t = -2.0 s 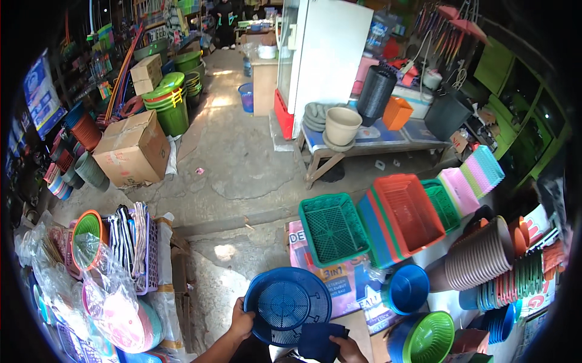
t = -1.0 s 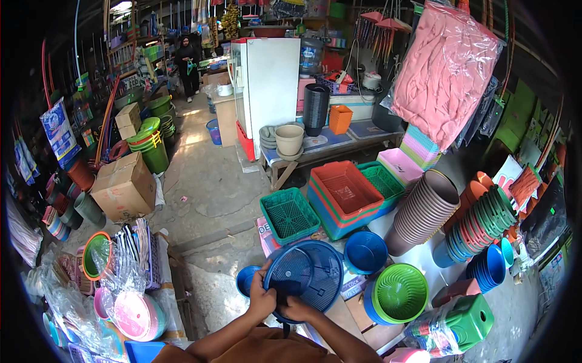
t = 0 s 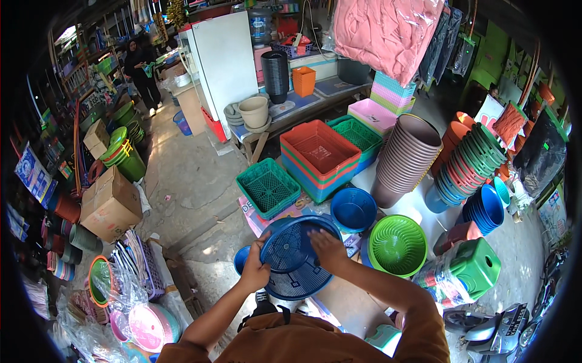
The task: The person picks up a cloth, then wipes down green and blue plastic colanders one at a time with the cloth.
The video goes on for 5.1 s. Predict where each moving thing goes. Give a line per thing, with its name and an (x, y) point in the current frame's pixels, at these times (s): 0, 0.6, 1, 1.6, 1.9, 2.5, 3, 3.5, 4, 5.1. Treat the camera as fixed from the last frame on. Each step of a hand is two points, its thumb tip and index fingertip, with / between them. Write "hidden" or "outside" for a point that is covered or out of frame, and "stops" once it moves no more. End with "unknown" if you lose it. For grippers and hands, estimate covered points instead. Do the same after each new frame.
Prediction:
dark blue cloth: (314, 241) (294, 269) (310, 241) (296, 276) (337, 242) (274, 253) (299, 287) (306, 260) (301, 268) (296, 241)
blue plastic colander: (298, 258) (304, 248) (302, 258) (289, 238) (292, 247) (301, 253) (291, 251) (278, 244) (297, 247) (292, 254)
left hand: (264, 264)/(268, 244) (276, 257)/(274, 249) (281, 268)/(277, 262) (264, 259)/(256, 247) (262, 265)/(255, 250) (265, 258)/(267, 258) (258, 266)/(254, 261) (268, 283)/(264, 276) (278, 251)/(283, 256) (280, 257)/(284, 261)
right hand: (318, 260)/(309, 243) (279, 280)/(282, 264) (329, 231)/(306, 231) (300, 302)/(292, 279) (331, 265)/(341, 241) (271, 280)/(266, 255) (307, 296)/(296, 284) (324, 268)/(307, 257) (294, 293)/(286, 264) (288, 252)/(296, 221)

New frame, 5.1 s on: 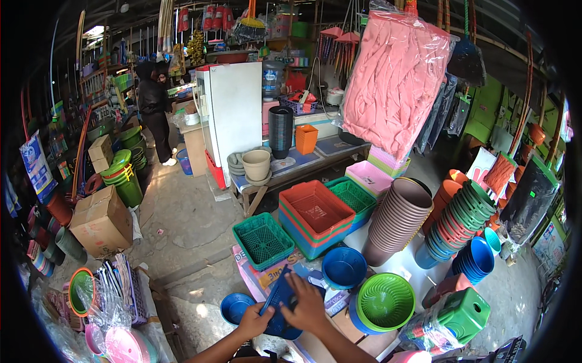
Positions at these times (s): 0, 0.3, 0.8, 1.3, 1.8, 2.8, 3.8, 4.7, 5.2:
dark blue cloth: (289, 295) (281, 314) (343, 291) (287, 300) (322, 300) (281, 314) (335, 288) (336, 293) (295, 314)
blue plastic colander: (284, 306) (273, 288) (290, 302) (286, 321) (286, 318) (259, 290) (346, 261) (344, 266) (344, 267)
left hand: (273, 308)/(276, 312) (250, 283)/(263, 284) (247, 292)/(263, 294) (269, 304)/(274, 306) (264, 306)/(270, 308) (256, 324)/(265, 316) (318, 264)/(317, 257) (320, 271)/(319, 261) (265, 313)/(265, 309)
right hand: (281, 304)/(291, 277) (265, 337)/(265, 310) (341, 295)/(330, 290) (281, 320)/(279, 296) (314, 307)/(317, 299) (277, 309)/(293, 303) (339, 282)/(360, 286) (339, 288)/(358, 289) (297, 310)/(310, 305)

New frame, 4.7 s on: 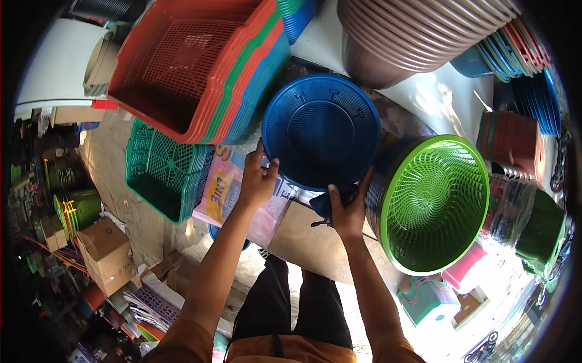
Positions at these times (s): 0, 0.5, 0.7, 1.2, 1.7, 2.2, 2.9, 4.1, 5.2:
dark blue cloth: (331, 202) (282, 256) (264, 265) (260, 237) (260, 221) (260, 237) (258, 291) (269, 333) (170, 342)
blue plastic colander: (216, 234) (216, 234) (216, 234) (216, 234) (223, 234) (217, 242) (196, 292) outside outside
left hand: (277, 159)/(265, 138) (249, 256)/(246, 247) (235, 271)/(234, 266) (231, 249)/(225, 246) (232, 243)/(229, 246) (227, 252)/(224, 253) (209, 297)/(196, 280) outside outside
right hand: (332, 189)/(373, 170) (282, 250)/(297, 228) (255, 261)/(263, 243) (250, 229)/(258, 219) (252, 216)/(261, 211) (252, 229)/(260, 222) (252, 286)/(259, 278) (275, 339)/(264, 331) (178, 350)/(159, 334)

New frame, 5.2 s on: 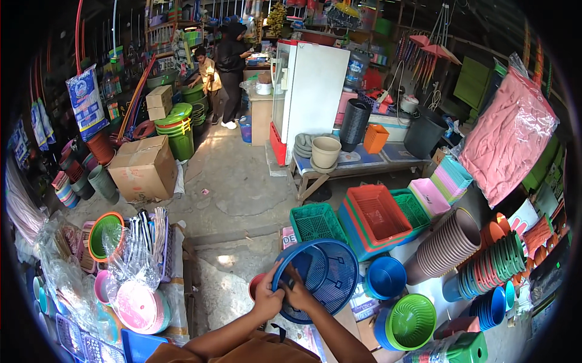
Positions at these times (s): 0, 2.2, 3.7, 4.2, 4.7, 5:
dark blue cloth: (293, 273) (331, 279) (310, 289) (326, 265) (302, 261) (309, 238)
blue plastic colander: (316, 280) (298, 260) (295, 257) (297, 249) (302, 246) (294, 252)
left hand: (280, 293)/(281, 263) (267, 260)/(277, 237) (275, 241)/(278, 222) (266, 278)/(273, 276) (281, 247)/(285, 253) (278, 256)/(280, 260)
right hand: (284, 281)/(287, 265) (312, 296)/(321, 276) (317, 297)/(309, 291) (333, 278)/(329, 266) (284, 282)/(293, 252) (295, 263)/(303, 229)

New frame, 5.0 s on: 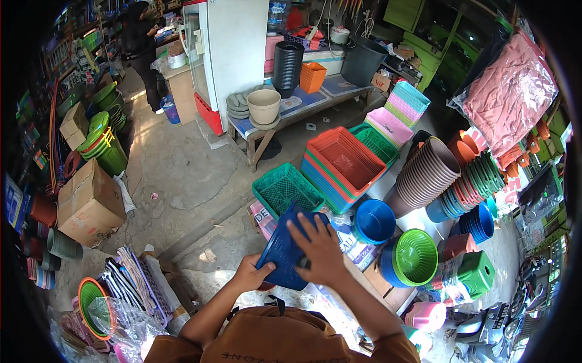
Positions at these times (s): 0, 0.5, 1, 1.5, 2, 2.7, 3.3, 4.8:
dark blue cloth: (302, 231) (321, 216) (293, 260) (361, 232) (305, 237) (335, 240) (315, 288) (373, 263)
blue plastic colander: (289, 250) (300, 253) (285, 228) (303, 241) (296, 258) (300, 261) (285, 250) (376, 229)
left hand: (274, 263)/(277, 263) (277, 272)/(279, 270) (260, 224)/(273, 223) (251, 229)/(269, 229) (272, 246)/(280, 245) (265, 245)/(277, 246) (266, 249)/(269, 246) (350, 240)/(345, 224)
right hand: (297, 264)/(292, 225) (317, 225)/(319, 214) (274, 287)/(273, 254) (359, 237)/(346, 229) (292, 265)/(288, 235) (319, 263)/(332, 234) (324, 281)/(323, 265) (379, 259)/(399, 255)

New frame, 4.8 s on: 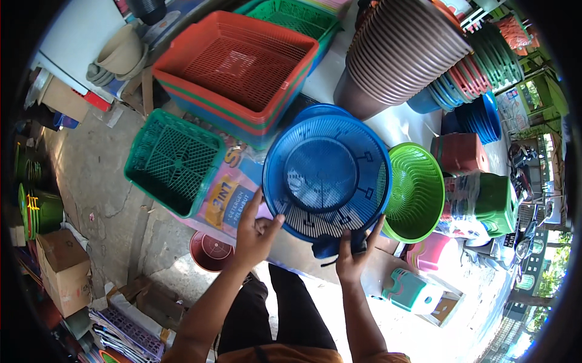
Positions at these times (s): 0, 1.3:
dark blue cloth: (336, 245) (323, 200)
blue plastic colander: (326, 178) (325, 145)
left hand: (279, 218)/(261, 188) (291, 169)/(282, 153)
right hand: (347, 234)/(383, 217) (326, 191)/(361, 178)

